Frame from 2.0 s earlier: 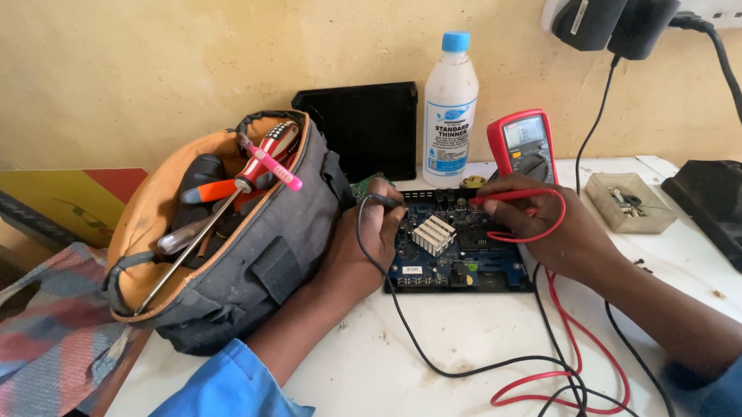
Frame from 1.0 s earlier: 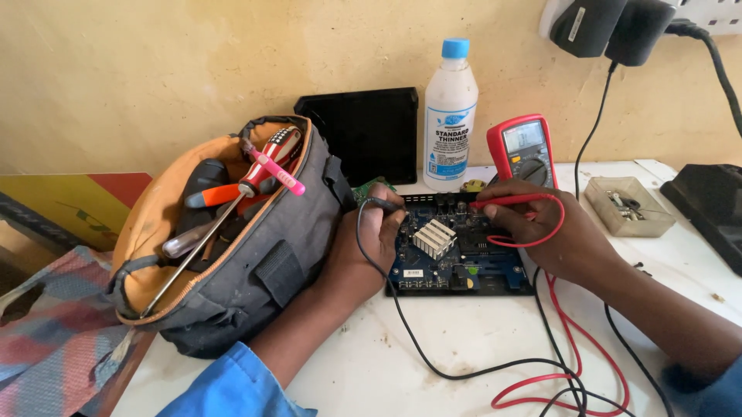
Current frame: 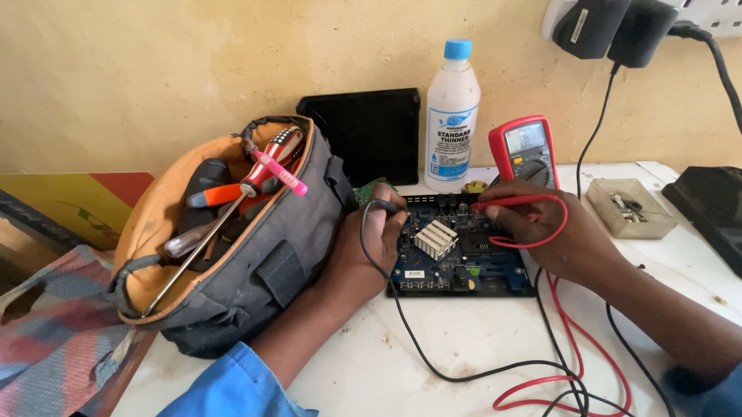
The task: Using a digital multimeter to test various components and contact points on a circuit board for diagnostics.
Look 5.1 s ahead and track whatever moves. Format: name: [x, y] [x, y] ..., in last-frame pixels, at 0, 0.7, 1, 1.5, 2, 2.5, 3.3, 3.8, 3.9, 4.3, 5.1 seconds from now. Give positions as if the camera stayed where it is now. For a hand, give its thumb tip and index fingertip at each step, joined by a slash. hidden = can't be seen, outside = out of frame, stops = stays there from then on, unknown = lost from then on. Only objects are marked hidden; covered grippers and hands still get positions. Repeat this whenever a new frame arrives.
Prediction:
black multimeter probe: [390, 206] [415, 224] [421, 229] [421, 228] [416, 222] [416, 221] [413, 219] stops
red multimeter probe: [507, 202] [529, 184] [526, 190] [527, 190] [524, 191] [525, 191] [525, 191] [524, 192] [524, 191] [523, 191] [482, 268]
left hand: [403, 210]/[401, 211] [436, 234]/[433, 240] [441, 239]/[437, 242] [439, 239]/[440, 236] [433, 230]/[432, 229] [430, 233]/[432, 227] [429, 231]/[431, 228] [428, 231]/[431, 227] [427, 228]/[430, 225] stops
right hand: [490, 210]/[483, 201] [510, 187]/[524, 222] [508, 191]/[504, 196] [507, 190]/[499, 192] [510, 192]/[498, 192] [507, 194]/[498, 195] [509, 192]/[498, 192] [508, 194]/[497, 194] [508, 194]/[497, 193] [507, 193]/[497, 193] [451, 294]/[448, 268]

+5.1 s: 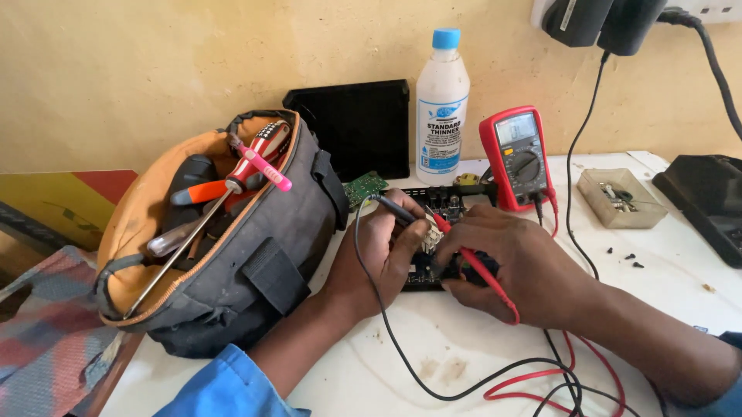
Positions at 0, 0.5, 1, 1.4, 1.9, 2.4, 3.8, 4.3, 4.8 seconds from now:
black multimeter probe: [398, 211] [394, 205] [393, 204] [387, 199] stops
red multimeter probe: [472, 259] [456, 267] [455, 268] [456, 265] [458, 264] [460, 266] [453, 269] stops
left hand: [420, 216]/[422, 217] [417, 213]/[419, 215] [415, 206]/[416, 206] stops
right hand: [441, 287]/[438, 260] [442, 283]/[438, 272] [447, 285]/[440, 273] [447, 277]/[443, 269] [445, 280]/[439, 268] [454, 277]/[446, 269] [447, 281]/[439, 275] [442, 278]/[436, 273] [443, 276]/[435, 272]

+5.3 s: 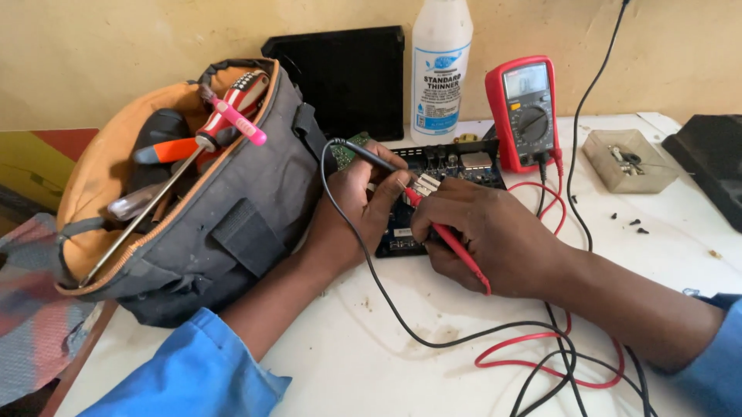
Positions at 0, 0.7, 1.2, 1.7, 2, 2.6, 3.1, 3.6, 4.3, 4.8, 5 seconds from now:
right hand: [434, 244]/[427, 238] [433, 243]/[426, 238] [440, 247]/[420, 240] [440, 246]/[420, 241] [440, 249]/[420, 241] [439, 249]/[421, 244] [429, 248]/[419, 245] [418, 247]/[419, 244] stops

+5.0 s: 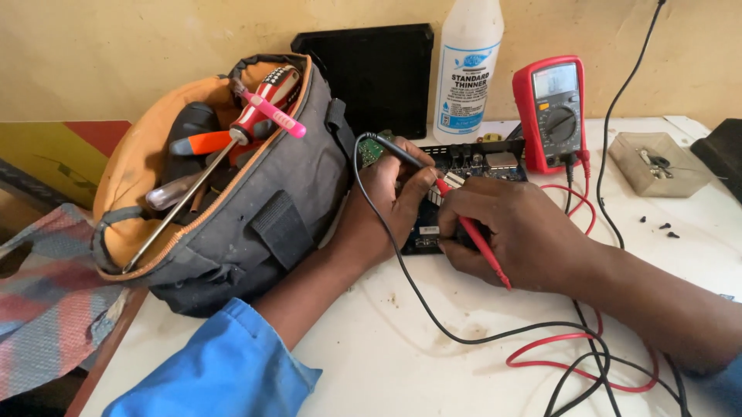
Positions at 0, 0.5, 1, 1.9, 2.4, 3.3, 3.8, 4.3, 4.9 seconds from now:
red multimeter probe: [470, 227] [461, 233] [451, 232] [449, 233] [452, 234] [524, 182] [488, 234] [486, 231] [554, 153]
right hand: [446, 244]/[451, 235] [433, 239]/[443, 238] [436, 243]/[441, 239] [422, 244]/[439, 237] [429, 241]/[441, 240] [473, 210]/[481, 206] [468, 238]/[476, 247] [469, 240]/[473, 243] [505, 160]/[508, 157]

